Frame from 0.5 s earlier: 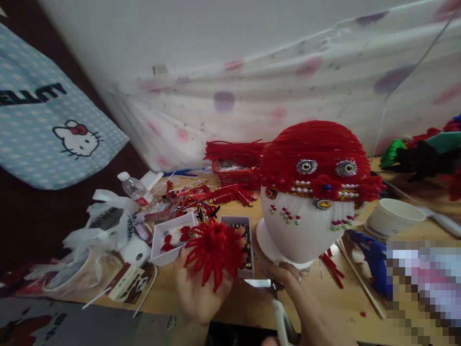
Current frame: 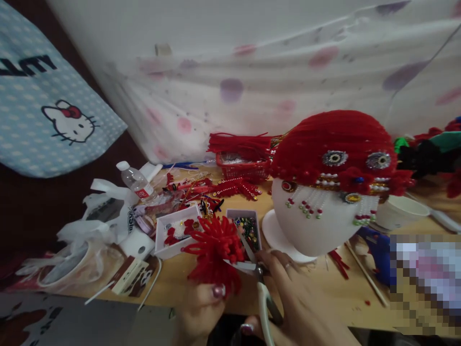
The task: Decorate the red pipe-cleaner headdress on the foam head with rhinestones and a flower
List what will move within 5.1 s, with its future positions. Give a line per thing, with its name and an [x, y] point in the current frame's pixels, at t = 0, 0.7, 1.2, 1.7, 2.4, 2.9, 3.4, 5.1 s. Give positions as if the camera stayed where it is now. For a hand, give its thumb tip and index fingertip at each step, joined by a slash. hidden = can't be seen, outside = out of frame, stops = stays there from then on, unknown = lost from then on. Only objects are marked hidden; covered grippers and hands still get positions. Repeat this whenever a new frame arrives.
red pipe-cleaner flower: [218, 250] [203, 257] [177, 291] [182, 294] [185, 290] [186, 297] [187, 290] [187, 294]
white-handled scissors: [261, 282] [235, 287] [210, 307] [208, 314] [207, 308] [207, 312] [205, 305] [207, 305]
right hand: [255, 307]/[254, 255] [231, 290]/[225, 278] [209, 315]/[207, 314] [207, 319]/[208, 326] [206, 315]/[206, 324] [205, 323]/[204, 321] [204, 315]/[203, 314] [204, 313]/[209, 305]

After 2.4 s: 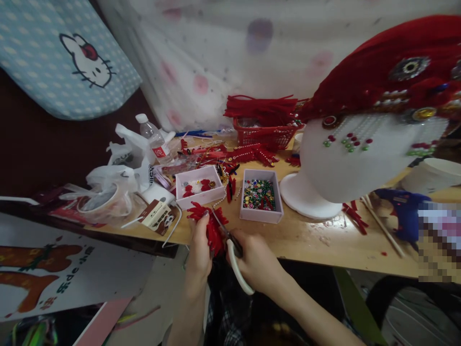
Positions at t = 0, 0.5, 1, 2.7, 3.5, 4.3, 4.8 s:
red pipe-cleaner flower: [210, 229] [211, 232] [211, 230] [211, 232] [194, 229] [203, 234] [202, 237]
left hand: [207, 212]/[208, 211] [208, 223]/[208, 219] [210, 219]/[208, 215] [213, 225]/[214, 224] [188, 222]/[198, 211] [205, 231]/[210, 215] [200, 232]/[207, 227]
right hand: [229, 250]/[230, 255] [230, 253]/[230, 251] [227, 249]/[226, 250] [229, 247]/[231, 243] [235, 254]/[235, 248] [231, 255]/[225, 239] [227, 252]/[228, 246]

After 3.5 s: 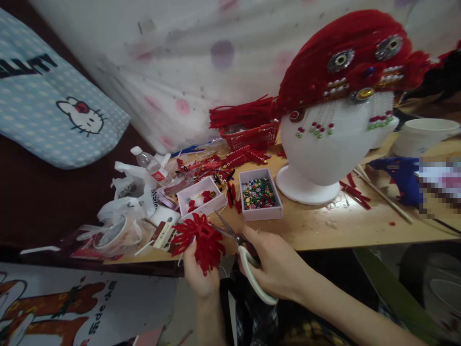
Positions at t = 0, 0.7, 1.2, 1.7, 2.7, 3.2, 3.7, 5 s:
red pipe-cleaner flower: [200, 241] [209, 244] [209, 247] [210, 245] [213, 246] [211, 249] [218, 250] [208, 247]
left hand: [193, 236]/[201, 223] [209, 241]/[212, 225] [205, 242]/[212, 236] [207, 241]/[214, 238] [207, 239]/[213, 238] [206, 245]/[210, 248] [216, 245]/[217, 249] [190, 236]/[212, 224]
right hand: [243, 257]/[242, 251] [240, 259]/[232, 244] [236, 256]/[236, 250] [235, 255]/[234, 249] [235, 254]/[241, 254] [242, 251]/[246, 244] [244, 253]/[245, 245] [243, 256]/[243, 249]

